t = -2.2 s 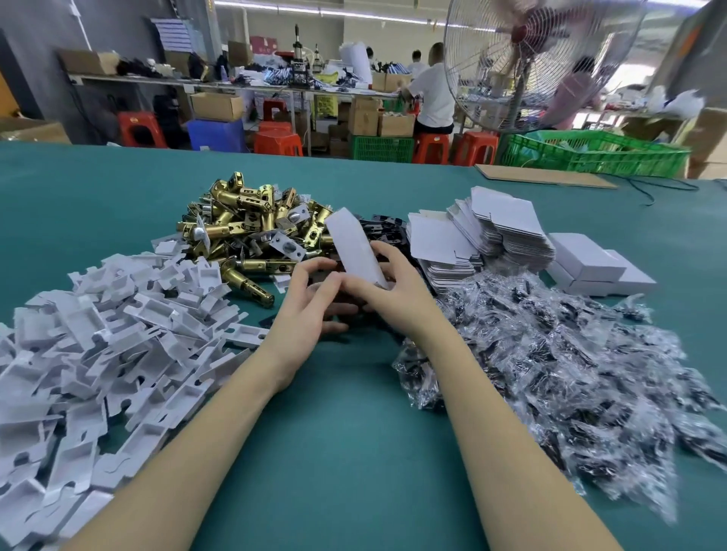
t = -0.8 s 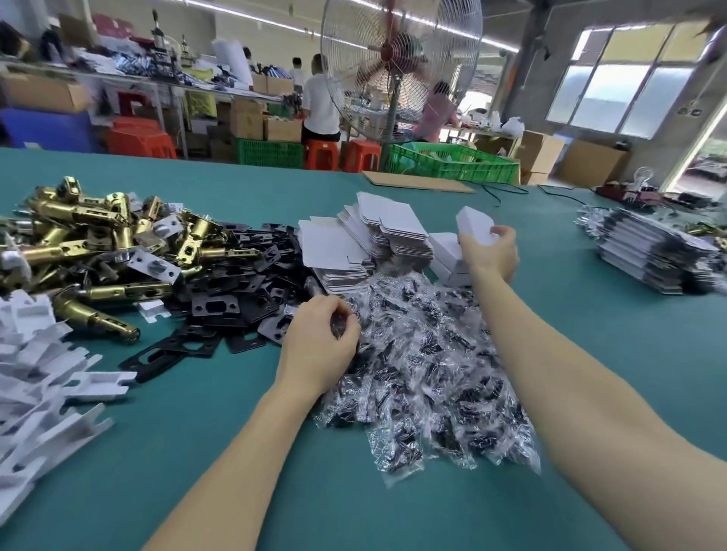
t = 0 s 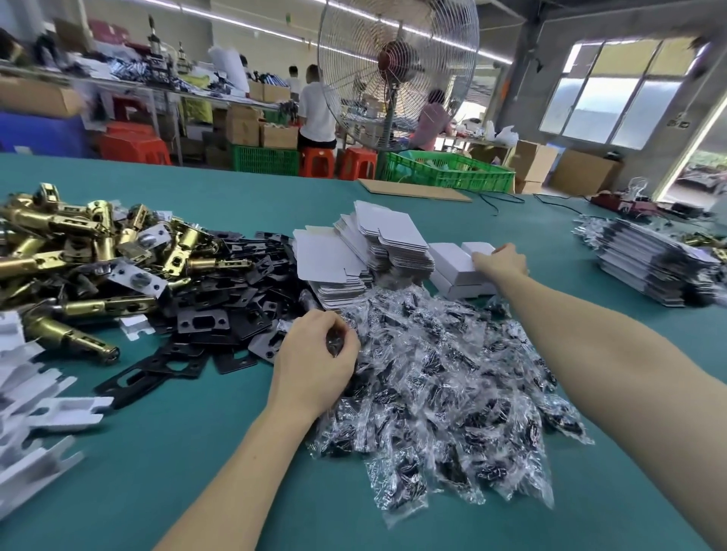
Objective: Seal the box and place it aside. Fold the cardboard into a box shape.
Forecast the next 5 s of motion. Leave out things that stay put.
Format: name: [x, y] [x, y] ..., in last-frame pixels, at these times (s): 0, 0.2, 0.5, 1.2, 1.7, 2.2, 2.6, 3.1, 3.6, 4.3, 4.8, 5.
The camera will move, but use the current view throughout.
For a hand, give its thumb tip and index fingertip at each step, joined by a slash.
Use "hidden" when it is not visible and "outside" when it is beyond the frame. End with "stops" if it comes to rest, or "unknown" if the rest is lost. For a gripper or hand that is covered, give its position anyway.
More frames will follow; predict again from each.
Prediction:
white folding carton with flaps: [321, 257] [321, 257] [321, 257] [321, 257] [321, 257] [321, 257] [313, 232] [222, 266] [242, 290] [270, 292] [259, 306] [267, 302]
left hand: [353, 329]/[350, 342] [353, 329]/[350, 343] [353, 328]/[350, 342] [351, 327]/[351, 340] [262, 290]/[275, 318] [260, 324]/[255, 346] [257, 322]/[254, 340] [229, 295]/[193, 273] [224, 302]/[211, 278] [246, 292]/[231, 275] [279, 307]/[265, 291] [296, 323]/[276, 284]
right hand: [475, 252]/[496, 254] [481, 257]/[500, 254] [484, 253]/[496, 256] [414, 162]/[425, 152] [279, 303]/[274, 304] [289, 284]/[288, 281] [310, 248]/[307, 226] [297, 291]/[291, 274] [261, 263]/[258, 257] [257, 267]/[251, 256] [228, 260]/[219, 276] [212, 266]/[225, 263]

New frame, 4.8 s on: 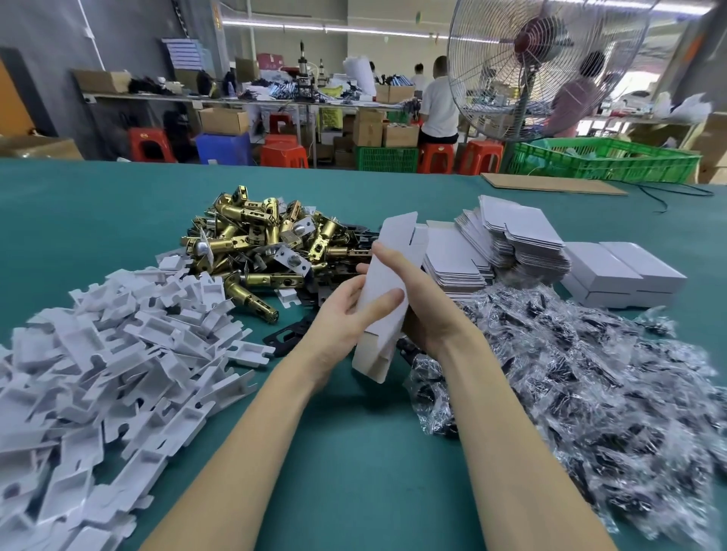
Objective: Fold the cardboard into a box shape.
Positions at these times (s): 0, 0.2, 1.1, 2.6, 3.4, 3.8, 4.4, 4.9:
white folding carton with flaps: [386, 290] [394, 287] [387, 295] [363, 289] [365, 291] [364, 299] [363, 303] [370, 316]
left hand: [403, 293]/[390, 277] [418, 308]/[399, 273] [395, 313]/[391, 283] [371, 289]/[372, 260] [343, 255]/[343, 227] [336, 241]/[338, 246] [339, 245]/[341, 239] [340, 234]/[352, 227]
right hand: [365, 248]/[353, 262] [353, 251]/[357, 251] [354, 265]/[370, 251] [388, 249]/[383, 230] [385, 255]/[381, 234] [380, 261]/[376, 247] stops

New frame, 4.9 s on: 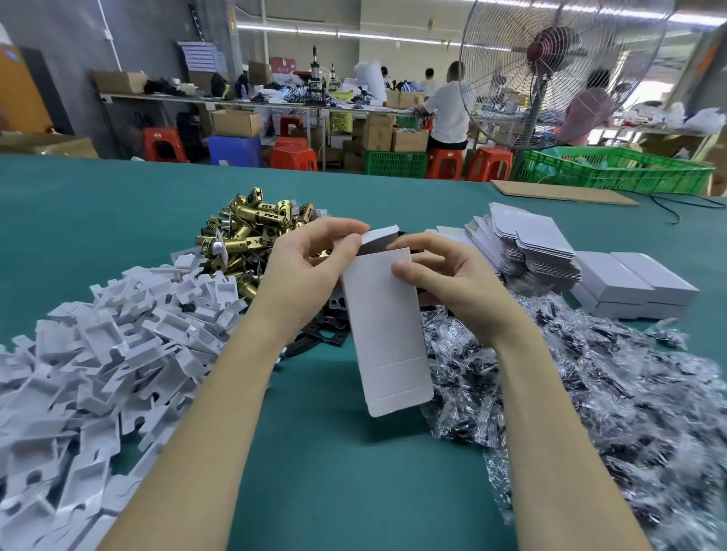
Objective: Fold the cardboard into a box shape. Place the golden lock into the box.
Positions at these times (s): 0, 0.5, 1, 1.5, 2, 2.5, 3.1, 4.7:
white folding carton with flaps: [385, 318] [393, 324] [401, 327] [403, 324] [381, 277] [370, 298] [363, 303] [354, 315]
golden lock latch: [248, 290] [248, 290] [248, 290] [248, 290] [248, 290] [248, 290] [248, 290] [248, 269]
left hand: [355, 237]/[367, 231] [360, 259]/[370, 255] [371, 264]/[380, 250] [366, 262]/[373, 252] [336, 271]/[354, 276] [321, 272]/[344, 300] [372, 323]/[348, 292] [362, 326]/[356, 313]
right hand: [395, 264]/[389, 251] [391, 267]/[395, 241] [399, 264]/[392, 247] [404, 255]/[397, 249] [397, 288]/[380, 254] [377, 324]/[371, 290] [375, 329]/[368, 297] [290, 223]/[274, 213]

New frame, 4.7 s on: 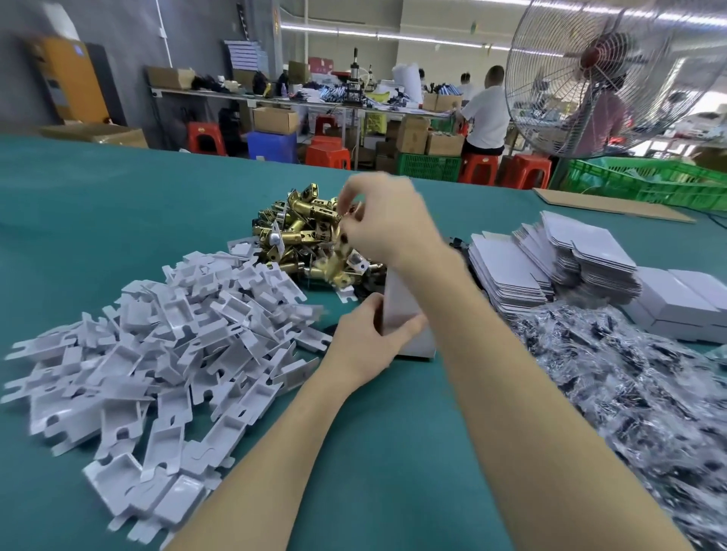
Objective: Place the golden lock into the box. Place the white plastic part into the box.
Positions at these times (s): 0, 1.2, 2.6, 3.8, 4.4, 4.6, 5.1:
white folding carton with flaps: [403, 312] [419, 305] [422, 309] stops
golden lock latch: [336, 259] [472, 215] [459, 244] hidden hidden hidden hidden
white plastic part: hidden [325, 321] [325, 321] [325, 321] [325, 321] [325, 321] [343, 315]
left hand: [411, 324]/[404, 311] [425, 318]/[405, 298] [416, 328]/[408, 301] [418, 333]/[412, 309] [420, 342]/[420, 309] [421, 346]/[421, 309] [387, 348]/[384, 312]
right hand: [353, 219]/[339, 209] [506, 188]/[504, 177] [505, 226]/[474, 196] [440, 245]/[409, 239] [443, 349]/[435, 325] [454, 364]/[428, 340] [441, 356]/[424, 332]

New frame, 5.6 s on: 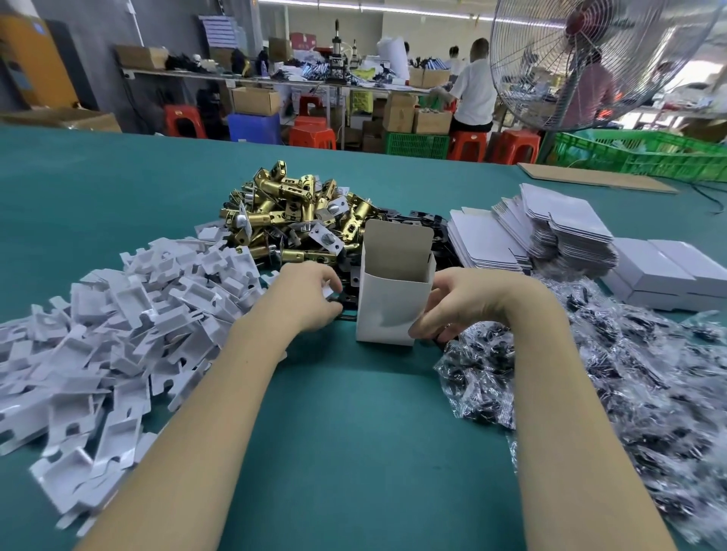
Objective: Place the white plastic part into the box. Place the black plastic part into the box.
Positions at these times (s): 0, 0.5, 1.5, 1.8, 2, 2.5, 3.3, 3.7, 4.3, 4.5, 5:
white plastic part: [329, 291] [337, 211] [390, 212] [392, 236] [398, 239] [386, 256] hidden hidden hidden hidden hidden
left hand: [338, 298]/[344, 287] [338, 211]/[330, 200] [396, 265]/[393, 220] [394, 320]/[393, 283] [395, 317]/[390, 285] [396, 314]/[388, 284] [395, 313]/[385, 277] [389, 310]/[384, 277] [388, 315]/[390, 284] stops
right hand: [411, 335]/[396, 312] [418, 313]/[411, 290] [406, 205]/[414, 204] [411, 232]/[413, 231] [414, 233]/[406, 222] [385, 232]/[397, 241] [434, 197]/[424, 211] [415, 294]/[404, 279] [407, 286]/[410, 292] [408, 290]/[412, 293] [434, 253]/[430, 263]

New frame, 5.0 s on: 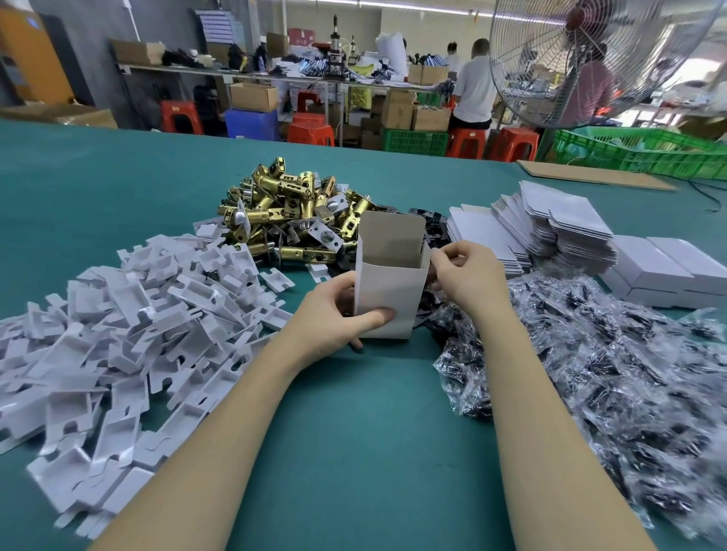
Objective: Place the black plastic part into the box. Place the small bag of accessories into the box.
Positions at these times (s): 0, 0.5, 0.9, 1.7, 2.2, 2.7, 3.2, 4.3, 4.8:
black slotted plate: [436, 268] [444, 245] [458, 191] [409, 234] [387, 253] [391, 253] [399, 244] hidden hidden
small clear accessory bag: hidden hidden hidden hidden hidden hidden hidden [457, 300] [460, 248]
left hand: [390, 311]/[388, 281] [391, 311]/[389, 281] [391, 310]/[390, 282] [392, 309]/[390, 279] [391, 310]/[388, 280] [392, 311]/[390, 283] [394, 308]/[397, 289] [391, 296]/[390, 267] [396, 300]/[393, 273]
right hand: [434, 250]/[429, 260] [449, 240]/[448, 237] [468, 189]/[472, 177] [419, 224]/[402, 206] [395, 236]/[384, 241] [400, 235]/[393, 239] [413, 230]/[406, 235] [447, 288]/[433, 280] [454, 231]/[452, 229]

